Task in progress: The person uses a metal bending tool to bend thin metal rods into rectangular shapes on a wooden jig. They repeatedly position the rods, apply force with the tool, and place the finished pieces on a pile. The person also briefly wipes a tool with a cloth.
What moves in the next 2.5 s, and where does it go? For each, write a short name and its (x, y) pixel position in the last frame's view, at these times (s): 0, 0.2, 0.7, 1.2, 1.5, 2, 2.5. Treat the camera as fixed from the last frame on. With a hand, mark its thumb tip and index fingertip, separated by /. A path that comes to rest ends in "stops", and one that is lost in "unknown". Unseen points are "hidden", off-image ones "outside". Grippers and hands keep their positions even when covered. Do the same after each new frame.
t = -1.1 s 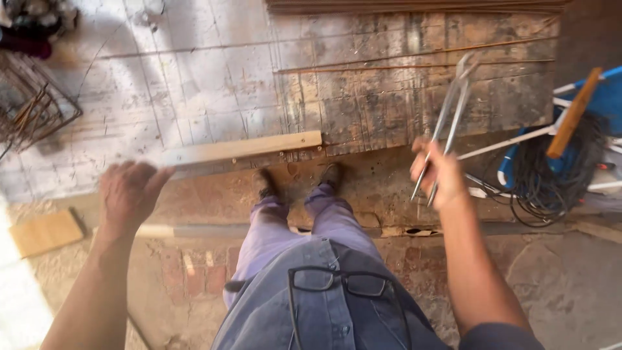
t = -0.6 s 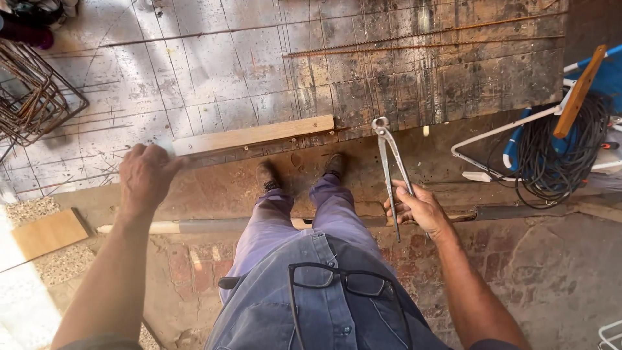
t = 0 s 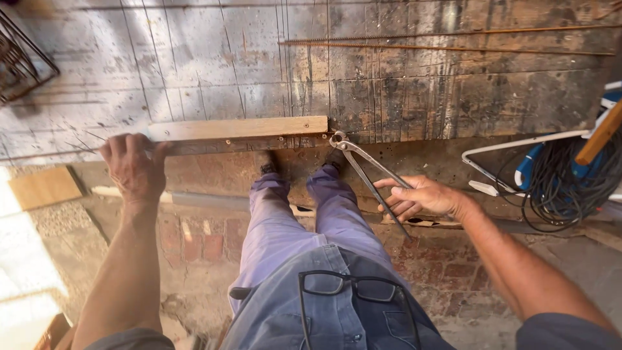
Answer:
long metal end-cutting pincers: (373, 179) (377, 166) (379, 163) (340, 188) (315, 194) (295, 190) (286, 184)
right hand: (393, 192)/(376, 187) (401, 176)/(383, 178) (399, 186)/(408, 187) (331, 230)/(332, 227) (291, 224)/(295, 222) (266, 208)/(271, 208) (255, 199)/(261, 199)

